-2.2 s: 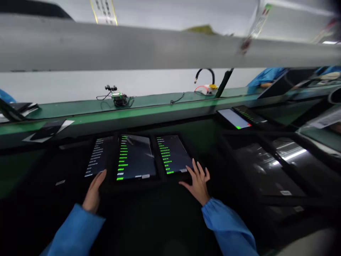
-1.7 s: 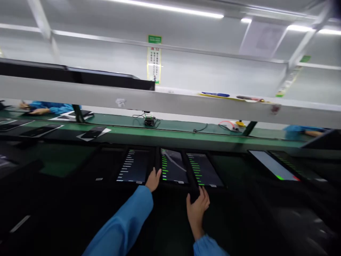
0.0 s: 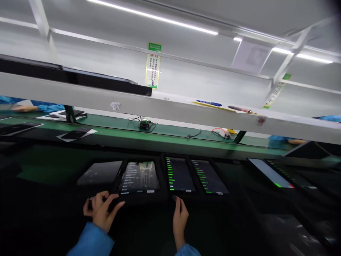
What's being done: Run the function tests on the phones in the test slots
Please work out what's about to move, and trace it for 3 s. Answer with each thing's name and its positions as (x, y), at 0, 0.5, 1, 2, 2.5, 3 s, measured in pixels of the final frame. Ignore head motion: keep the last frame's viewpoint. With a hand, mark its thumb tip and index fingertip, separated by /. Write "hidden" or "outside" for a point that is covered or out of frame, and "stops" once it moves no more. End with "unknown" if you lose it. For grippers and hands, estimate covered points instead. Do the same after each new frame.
black foam tray: (120, 178) (105, 255) outside outside (125, 253) (125, 253)
black tablet: (100, 173) (84, 214) outside hidden hidden hidden
black tablet: (140, 177) (139, 249) outside (158, 255) (152, 240) (156, 244)
right hand: (177, 199)/(173, 197) (173, 229)/(176, 207) (170, 254)/(172, 223) outside outside (196, 252)/(198, 237)

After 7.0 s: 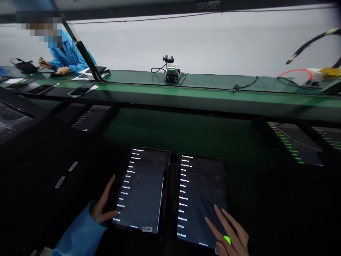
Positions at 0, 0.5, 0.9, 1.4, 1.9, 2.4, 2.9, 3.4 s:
left hand: (117, 205)/(112, 178) (116, 207)/(113, 177) (118, 209)/(114, 179) (122, 192)/(121, 178) (118, 194)/(119, 188) (127, 176)/(126, 164) (124, 174)/(127, 165) (124, 176)/(129, 168)

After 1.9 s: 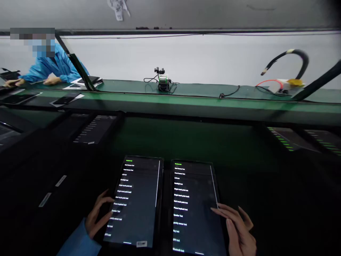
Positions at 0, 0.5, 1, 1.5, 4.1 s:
left hand: (111, 207)/(111, 201) (120, 187)/(119, 174) (117, 186)/(120, 175) (117, 187)/(122, 178) (131, 208)/(132, 210)
right hand: (226, 221)/(218, 211) (206, 195)/(206, 183) (202, 201)/(199, 189) (203, 199)/(201, 187) (207, 192)/(205, 182)

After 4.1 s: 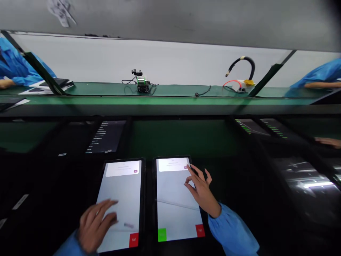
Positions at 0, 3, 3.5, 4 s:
clear protective film: (178, 198) (207, 199) (177, 198) (177, 198)
right hand: (186, 182)/(184, 173) (228, 229)/(222, 228) outside/(169, 237) (189, 231)/(182, 227)

